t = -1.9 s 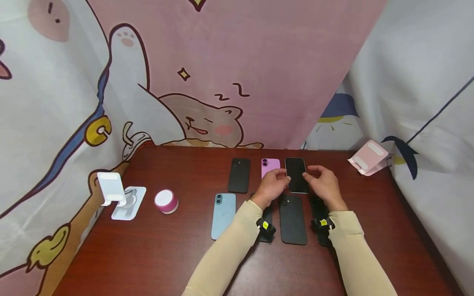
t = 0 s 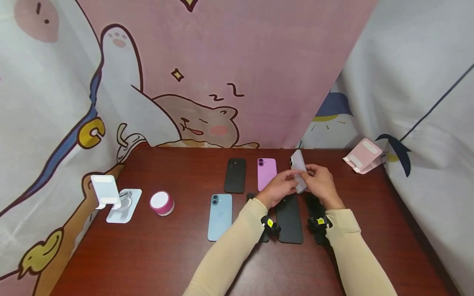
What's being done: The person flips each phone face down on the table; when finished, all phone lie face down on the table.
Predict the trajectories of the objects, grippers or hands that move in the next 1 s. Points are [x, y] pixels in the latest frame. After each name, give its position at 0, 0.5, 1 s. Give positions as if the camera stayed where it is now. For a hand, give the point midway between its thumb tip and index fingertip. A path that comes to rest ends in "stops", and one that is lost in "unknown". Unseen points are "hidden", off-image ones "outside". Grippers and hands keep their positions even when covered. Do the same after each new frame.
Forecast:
left hand: [306, 176] [299, 172] [297, 172]

